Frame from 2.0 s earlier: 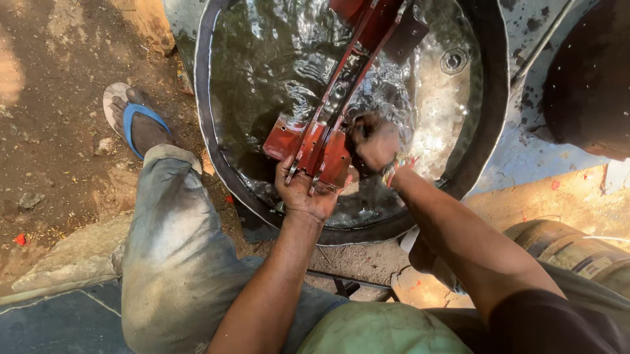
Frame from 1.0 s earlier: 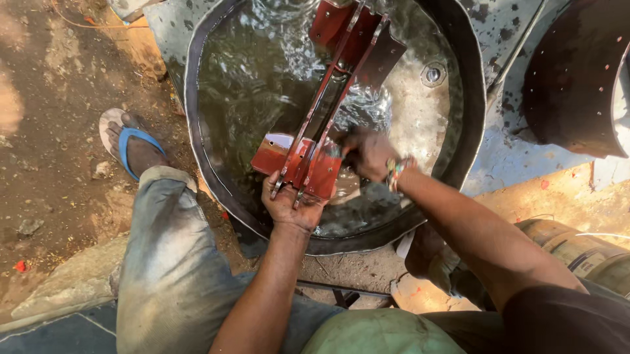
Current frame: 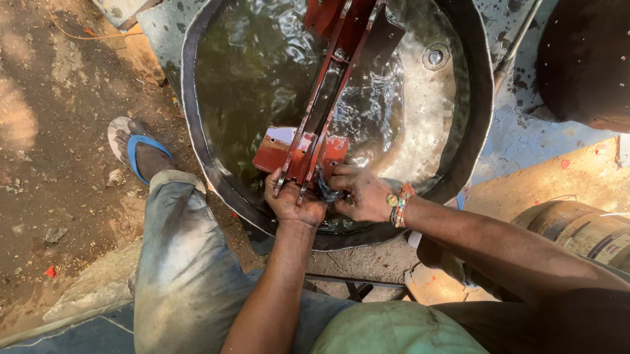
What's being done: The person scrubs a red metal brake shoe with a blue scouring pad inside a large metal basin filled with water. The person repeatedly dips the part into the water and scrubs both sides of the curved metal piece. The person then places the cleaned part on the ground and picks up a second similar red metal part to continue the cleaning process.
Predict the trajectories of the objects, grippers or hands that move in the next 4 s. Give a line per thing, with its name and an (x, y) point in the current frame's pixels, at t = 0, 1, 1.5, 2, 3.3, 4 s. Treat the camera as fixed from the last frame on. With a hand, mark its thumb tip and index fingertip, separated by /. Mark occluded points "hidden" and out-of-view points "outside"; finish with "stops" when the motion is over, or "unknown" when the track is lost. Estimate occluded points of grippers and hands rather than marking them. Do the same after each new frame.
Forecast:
red metal brake shoe: (328, 93) (330, 96) (327, 132) (326, 121) (335, 64) (333, 56)
blue scouring pad: (328, 189) (327, 141) (330, 78) (297, 121) (331, 79) (316, 99)
left hand: (276, 168)/(298, 154) (331, 200)/(285, 167) (306, 186)/(277, 154) (310, 90)/(275, 25) outside outside
right hand: (340, 200)/(329, 184) (326, 133)/(330, 135) (335, 81)/(341, 79) (303, 125)/(297, 114) (341, 90)/(338, 60) (318, 118)/(312, 105)

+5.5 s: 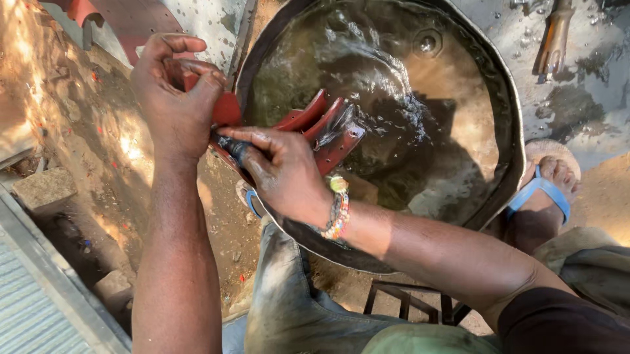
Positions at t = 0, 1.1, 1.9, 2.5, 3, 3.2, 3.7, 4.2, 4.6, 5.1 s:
red metal brake shoe: (290, 133) (274, 154) (275, 152) (269, 153) (279, 150) (273, 148) (271, 150) (272, 151) (275, 154) (274, 163)
blue scouring pad: (234, 148) (342, 122) (332, 118) (318, 132) (337, 117) (318, 144) (324, 131) (347, 109) (325, 148) (347, 125)
left hand: (213, 73)/(199, 54) (235, 61)/(222, 38) (224, 58)/(209, 43) (211, 62)/(199, 54) (217, 59)/(198, 63) (225, 54)/(210, 43) (217, 54)/(201, 45) (214, 54)/(196, 47) (212, 54)/(198, 44) (221, 59)/(202, 54)
right hand: (253, 164)/(238, 145) (347, 146)/(337, 141) (336, 126)/(337, 118) (317, 159)/(319, 154) (342, 120)/(339, 112) (327, 152)/(320, 145) (336, 136)/(328, 128) (363, 110)/(349, 97) (345, 174)/(324, 156) (368, 141)/(349, 123)

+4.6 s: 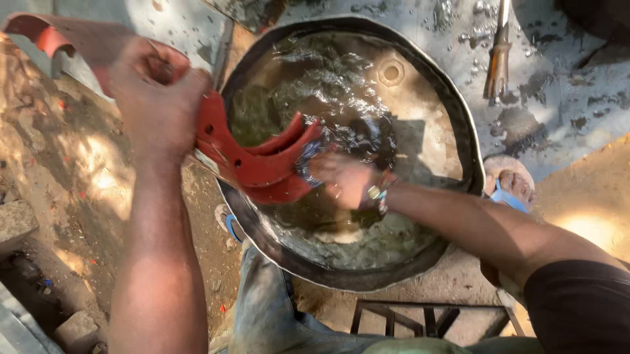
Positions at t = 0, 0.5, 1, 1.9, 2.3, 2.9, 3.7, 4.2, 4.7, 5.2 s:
red metal brake shoe: (259, 169) (258, 178) (253, 169) (253, 177) (253, 175) (258, 163) (251, 163) (277, 158) (249, 184) (235, 176)
blue scouring pad: (309, 162) (330, 139) (321, 150) (343, 150) (315, 139) (240, 181) (244, 188) (202, 144) (321, 133) (222, 141)
left hand: (194, 77)/(179, 68) (203, 81)/(183, 77) (186, 76)/(171, 78) (190, 88)/(176, 86) (188, 86)/(174, 86) (186, 90)/(171, 87) (193, 94)/(178, 92) (186, 85)/(174, 84) (187, 92)/(167, 90) (181, 71)/(180, 89)
right hand: (330, 186)/(309, 170) (351, 153)/(331, 137) (337, 185)/(323, 168) (356, 163)/(341, 140) (324, 149)/(317, 140) (271, 203)/(259, 191) (256, 195)/(239, 182) (243, 178)/(232, 167) (339, 136)/(342, 119) (236, 162)/(227, 151)

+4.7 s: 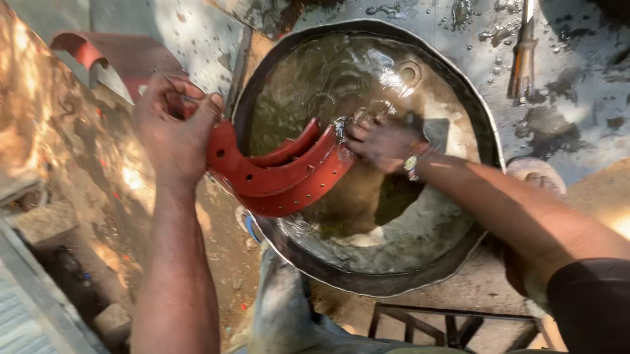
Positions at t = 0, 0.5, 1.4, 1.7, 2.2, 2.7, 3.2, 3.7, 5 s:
red metal brake shoe: (268, 181) (255, 173) (266, 172) (264, 171) (264, 166) (261, 166) (263, 172) (260, 174) (268, 168)
blue scouring pad: (342, 130) (243, 138) (343, 135) (313, 166) (318, 157) (322, 148) (327, 138) hidden (334, 127)
left hand: (211, 90)/(192, 88) (205, 71)/(205, 87) (209, 68)/(199, 83) (209, 67)/(200, 85) (213, 66)/(202, 84) (194, 67)/(186, 89) (195, 73)/(191, 90) (198, 78)/(191, 95) (211, 75)/(202, 88)
right hand: (360, 133)/(363, 117) (256, 159)/(247, 148) (361, 133)/(353, 122) (335, 162)/(322, 159) (327, 175)/(315, 163) (337, 159)/(329, 153) (343, 161)/(332, 153) (354, 139)/(343, 127) (326, 172)/(319, 167)

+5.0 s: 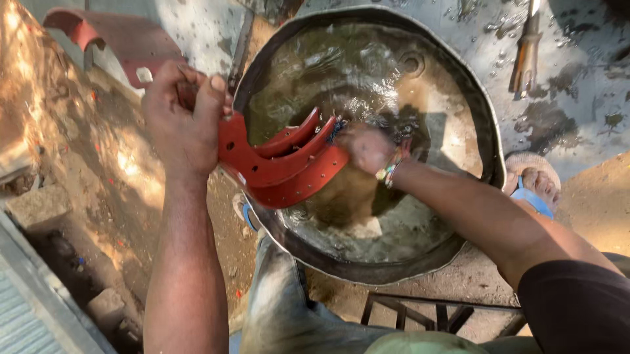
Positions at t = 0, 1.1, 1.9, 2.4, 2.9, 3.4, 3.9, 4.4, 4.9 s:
red metal brake shoe: (273, 172) (275, 174) (276, 177) (271, 163) (277, 181) (273, 181) (286, 173) (284, 182) (296, 177)
blue scouring pad: (337, 130) (321, 159) (362, 146) (265, 192) (305, 187) (334, 135) (322, 139) (297, 156) (305, 144)
left hand: (216, 80)/(207, 92) (216, 77)/(207, 93) (212, 76)/(205, 92) (210, 80)/(210, 99) (200, 84)/(214, 102) (230, 98)/(216, 109) (279, 153)/(251, 142) (288, 148)/(259, 146) (290, 145)/(262, 141)
right hand: (329, 175)/(322, 169) (335, 173)/(329, 167) (371, 144)/(364, 133) (261, 182)/(255, 175) (312, 185)/(305, 175) (337, 159)/(327, 152) (336, 144)/(323, 129) (320, 181)/(300, 160) (332, 145)/(333, 138)

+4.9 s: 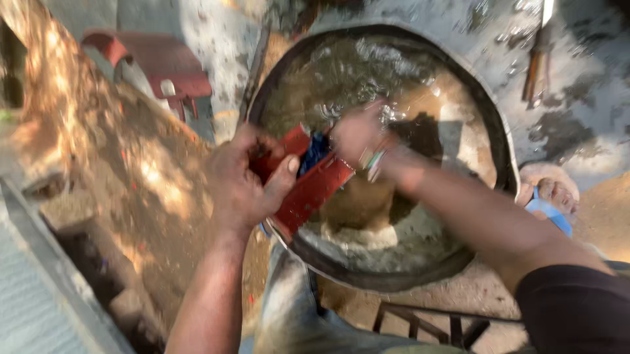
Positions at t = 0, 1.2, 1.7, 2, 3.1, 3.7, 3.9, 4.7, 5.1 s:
red metal brake shoe: (303, 185) (311, 181) (314, 180) (310, 176) (308, 174) (295, 188) (298, 190) (293, 197) (288, 191)
blue scouring pad: (315, 151) (319, 148) (321, 154) (328, 142) (325, 153) (369, 150) (336, 183) (344, 156) (363, 136)
left hand: (298, 154)/(271, 150) (309, 152)/(282, 153) (313, 157)/(282, 155) (310, 149)/(281, 150) (336, 186)/(306, 178) (395, 276)/(366, 267) (397, 281)/(373, 273) (381, 288)/(355, 283) (369, 277)/(345, 273)
right hand: (342, 152)/(343, 145) (330, 139)/(335, 138) (345, 168)/(329, 157) (355, 164)/(332, 151) (348, 178)/(329, 157) (379, 158)/(372, 149) (348, 192)/(329, 171) (369, 164)/(358, 149) (375, 160)/(376, 144)

